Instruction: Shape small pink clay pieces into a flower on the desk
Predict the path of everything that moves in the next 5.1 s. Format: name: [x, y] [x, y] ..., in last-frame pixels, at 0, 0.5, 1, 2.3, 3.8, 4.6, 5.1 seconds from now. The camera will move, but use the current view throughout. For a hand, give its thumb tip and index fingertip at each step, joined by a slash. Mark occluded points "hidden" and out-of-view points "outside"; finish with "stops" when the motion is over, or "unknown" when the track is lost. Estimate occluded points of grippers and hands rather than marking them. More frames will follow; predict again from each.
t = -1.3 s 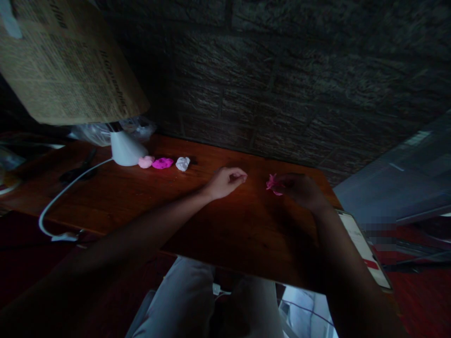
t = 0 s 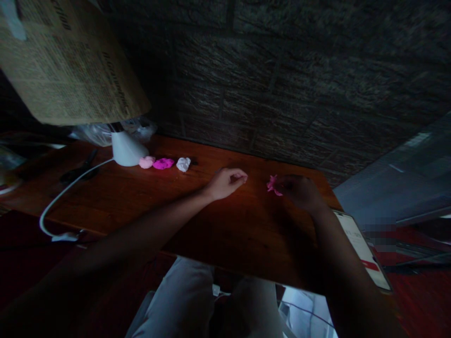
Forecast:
white clay lump: [184, 164] [184, 164] [184, 164] [220, 160] [247, 184] [192, 163] [192, 163]
small pink clay piece: hidden hidden hidden [224, 172] hidden [225, 173] [243, 186]
left hand: [245, 179]/[248, 181] [245, 179]/[248, 181] [245, 180]/[248, 181] [220, 154]/[223, 152] [248, 174]/[244, 182] [222, 175]/[229, 171] [242, 191]/[244, 188]
right hand: [276, 186]/[273, 189] [276, 185]/[274, 189] [278, 183]/[275, 187] [305, 159]/[298, 175] [241, 193]/[240, 176] [243, 190]/[240, 192] [245, 190]/[239, 191]

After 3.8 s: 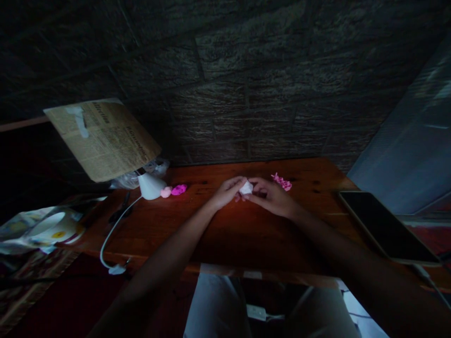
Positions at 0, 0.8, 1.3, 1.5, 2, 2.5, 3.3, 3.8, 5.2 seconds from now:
white clay lump: [246, 188] [200, 183] stops
small pink clay piece: hidden [231, 184] [247, 191] [247, 192] [246, 192] [247, 194] [247, 192] [239, 194] [246, 193]
left hand: [247, 179]/[248, 188] [229, 188]/[235, 182] [248, 196]/[250, 193] [247, 196]/[250, 191] [248, 196]/[251, 193] [249, 198]/[250, 196] [244, 194]/[243, 199] [239, 188]/[237, 202] [247, 191]/[249, 190]
right hand: [246, 198]/[243, 183] [249, 195]/[248, 198] [250, 194]/[247, 197] [251, 194]/[246, 197] [252, 193]/[247, 196] [253, 196]/[248, 199] [250, 194]/[246, 197] [251, 189]/[246, 192] [253, 190]/[247, 194]

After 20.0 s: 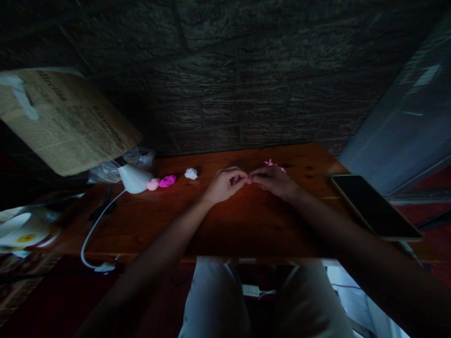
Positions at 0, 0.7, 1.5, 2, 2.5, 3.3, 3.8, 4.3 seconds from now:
small pink clay piece: [247, 179] [236, 182] [235, 182] [235, 182] [246, 180] [246, 185] stops
left hand: [245, 181]/[248, 182] [224, 167]/[226, 166] [234, 175]/[237, 176] [235, 175]/[238, 177] [244, 180]/[247, 179] [249, 184]/[249, 181] [253, 183]/[250, 178] [250, 179]/[250, 177]
right hand: [248, 180]/[247, 183] [250, 181]/[245, 181] [246, 181]/[246, 186] [244, 176]/[253, 189] [245, 182]/[246, 185] [248, 172]/[259, 186] [247, 168]/[256, 188] [246, 168]/[253, 189]

